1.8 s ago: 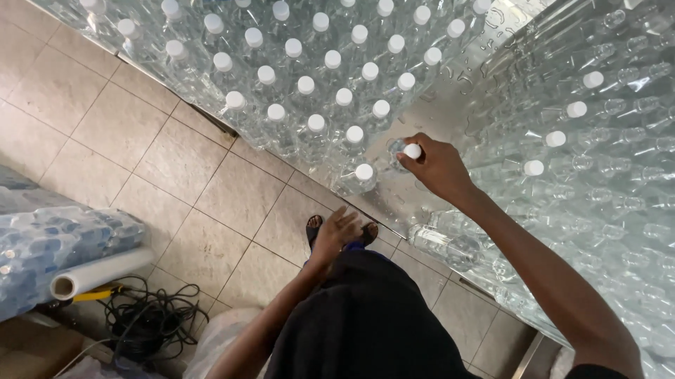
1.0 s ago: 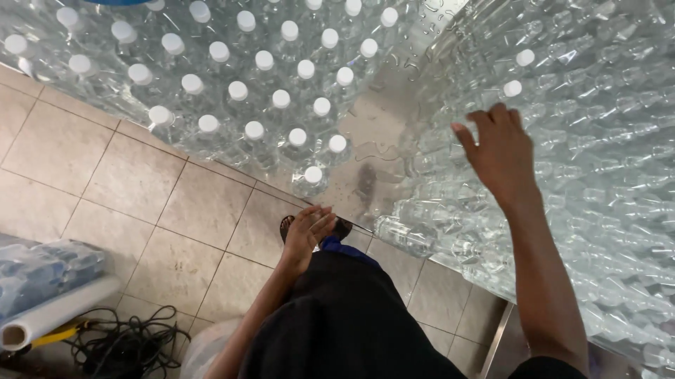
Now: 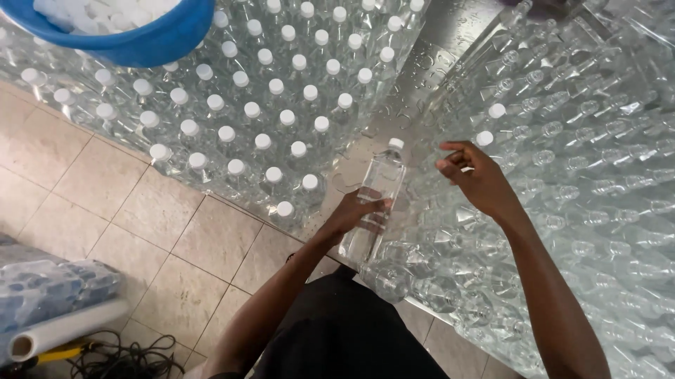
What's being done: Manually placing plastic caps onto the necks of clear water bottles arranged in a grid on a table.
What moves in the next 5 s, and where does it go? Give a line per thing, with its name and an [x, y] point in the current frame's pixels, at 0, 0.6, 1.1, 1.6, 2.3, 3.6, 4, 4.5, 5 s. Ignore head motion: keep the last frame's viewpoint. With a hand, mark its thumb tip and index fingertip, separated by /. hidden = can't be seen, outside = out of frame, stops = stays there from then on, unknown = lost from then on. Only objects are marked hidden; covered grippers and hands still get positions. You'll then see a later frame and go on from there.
clear water bottle with white cap: [374, 203] [389, 201] [399, 213] [375, 249] [396, 207] [305, 194] stops
clear water bottle with white cap: [462, 160] [462, 160] [462, 160] [462, 160] [462, 160] [462, 160] [410, 191] [405, 197] [419, 213]
left hand: [390, 201]/[382, 198] [399, 211]/[389, 202] [400, 243]/[395, 201] [355, 279]/[399, 244] [404, 232]/[405, 184] [342, 192]/[338, 180] [389, 209]/[381, 181] [395, 225]/[399, 178] [402, 241]/[423, 197]
right hand: [439, 164]/[442, 148] [423, 154]/[414, 138] [439, 176]/[450, 185] [443, 268]/[453, 233] [464, 174]/[466, 209] [421, 145]/[435, 137] [427, 173]/[444, 169] [447, 186]/[440, 173] [475, 210]/[477, 185]

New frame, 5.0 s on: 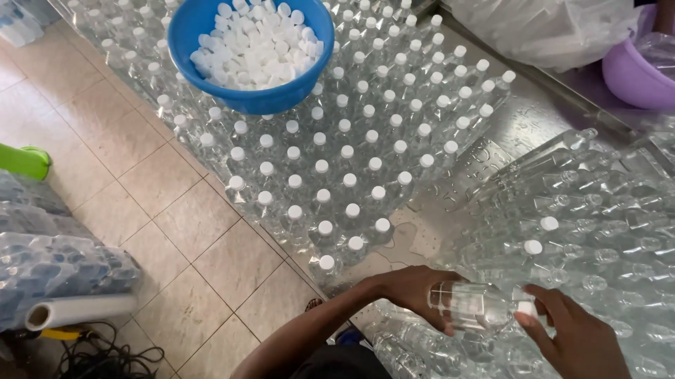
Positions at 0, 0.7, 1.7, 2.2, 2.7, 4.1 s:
clear water bottle with white cap: [464, 303] [466, 295] [403, 217] stops
clear water bottle with white cap: [507, 261] [507, 261] [507, 261] [517, 254] [470, 267] [463, 289]
left hand: [447, 330]/[471, 288] [466, 295]/[495, 273] [411, 292]/[400, 264] [411, 274]/[403, 254] [453, 286]/[450, 236] [453, 316]/[461, 271]
right hand: [522, 316]/[527, 290] [542, 300]/[562, 336] [398, 204]/[407, 205] [509, 238]/[532, 242] [482, 254]/[492, 248] [520, 263]/[535, 291]

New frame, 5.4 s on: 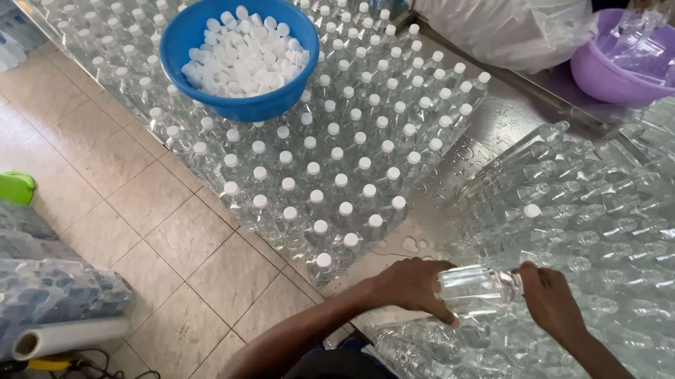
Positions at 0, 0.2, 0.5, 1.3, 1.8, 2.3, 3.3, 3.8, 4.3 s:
clear water bottle with white cap: [464, 291] [437, 273] [446, 259] [415, 200] stops
clear water bottle with white cap: [506, 230] [506, 230] [506, 230] [506, 230] [477, 240] [465, 262] [431, 282] [451, 292] [468, 296]
left hand: [455, 322]/[456, 264] [430, 283]/[459, 251] [447, 288]/[437, 234] [408, 299]/[403, 272] [420, 293]/[415, 271] [454, 277]/[476, 259] [439, 288]/[445, 284] [458, 321]/[459, 274] [468, 329]/[477, 271]
right hand: [525, 264]/[504, 280] [497, 267]/[513, 299] [484, 247]/[478, 245] [418, 185]/[426, 181] [487, 220]/[500, 219] [510, 237]/[518, 220] [498, 270]/[490, 252] [516, 287]/[501, 304] [557, 291]/[537, 336]

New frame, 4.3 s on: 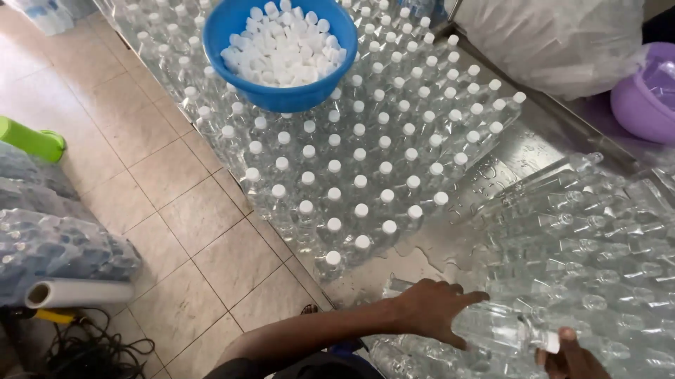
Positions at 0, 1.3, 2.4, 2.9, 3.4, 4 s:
clear water bottle with white cap: [475, 319] [434, 377] [452, 202] [448, 192] stops
left hand: [473, 352]/[488, 295] [409, 374]/[434, 377] [333, 267]/[330, 234] [265, 90]/[266, 67] [303, 76]/[307, 54] [258, 96]/[255, 79]
right hand: [567, 328]/[539, 371] outside [452, 186]/[461, 192] [442, 212]/[464, 194] [358, 319]/[345, 325] [303, 319]/[311, 304]

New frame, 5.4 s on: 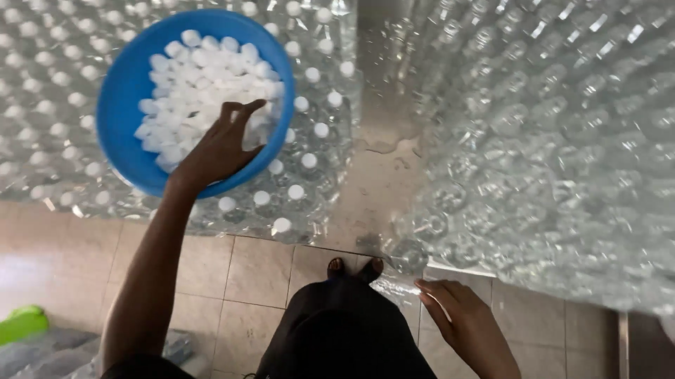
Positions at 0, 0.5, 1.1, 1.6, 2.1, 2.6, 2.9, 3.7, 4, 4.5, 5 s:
handful of white caps: hidden hidden [166, 103] [243, 93] [383, 180] [366, 198] [358, 201] [363, 239] [365, 249] [350, 245] [362, 259]
white plastic cap: hidden hidden hidden hidden hidden hidden [377, 204] [414, 257] [413, 256] [394, 230] [396, 222]
clear water bottle with white cap: hidden hidden hidden hidden hidden hidden hidden [407, 261] [403, 258] [389, 237] [390, 228]
left hand: [270, 146]/[264, 101] [257, 139]/[265, 113] [159, 67]/[167, 54] [214, 65]/[233, 63] [380, 155]/[402, 164] [361, 170]/[384, 179] [348, 173]/[371, 182] [358, 220]/[374, 214] [360, 232]/[376, 227] [344, 229]/[359, 223] [363, 238]/[383, 236]
right hand: [424, 303]/[415, 283] [365, 304]/[360, 288] [345, 313]/[341, 303] [376, 299]/[368, 282] [367, 222]/[390, 185] [349, 229]/[354, 202] [348, 232]/[346, 214] [398, 258]/[414, 244] [412, 252]/[406, 247] [397, 227]/[390, 224] [395, 223]/[397, 217]

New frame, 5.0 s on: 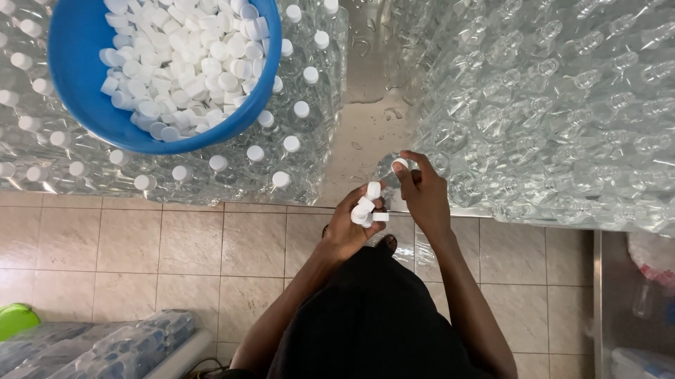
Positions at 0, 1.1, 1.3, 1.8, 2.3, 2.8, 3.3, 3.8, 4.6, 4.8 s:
handful of white caps: [367, 207] [372, 213] [374, 214] [414, 218] [424, 225] [378, 189] [370, 167] [395, 139] [431, 134] [424, 140]
white plastic cap: hidden hidden hidden [419, 200] [471, 133] [464, 129] [456, 126] [453, 125] [487, 69] [478, 88]
left hand: [367, 186]/[386, 183] [370, 192]/[389, 190] [373, 194]/[393, 192] [410, 190]/[433, 197] [414, 194]/[439, 197] [371, 160]/[390, 159] [367, 138]/[384, 141] [391, 110]/[408, 113] [422, 104]/[442, 111] [412, 110]/[432, 118]
right hand: [400, 165]/[400, 160] [443, 159]/[436, 150] [439, 155]/[432, 153] [433, 186]/[427, 166] [464, 139]/[465, 124] [460, 139]/[461, 114] [455, 121]/[447, 117] [449, 123]/[445, 124] [482, 82]/[486, 56] [468, 92]/[469, 79]

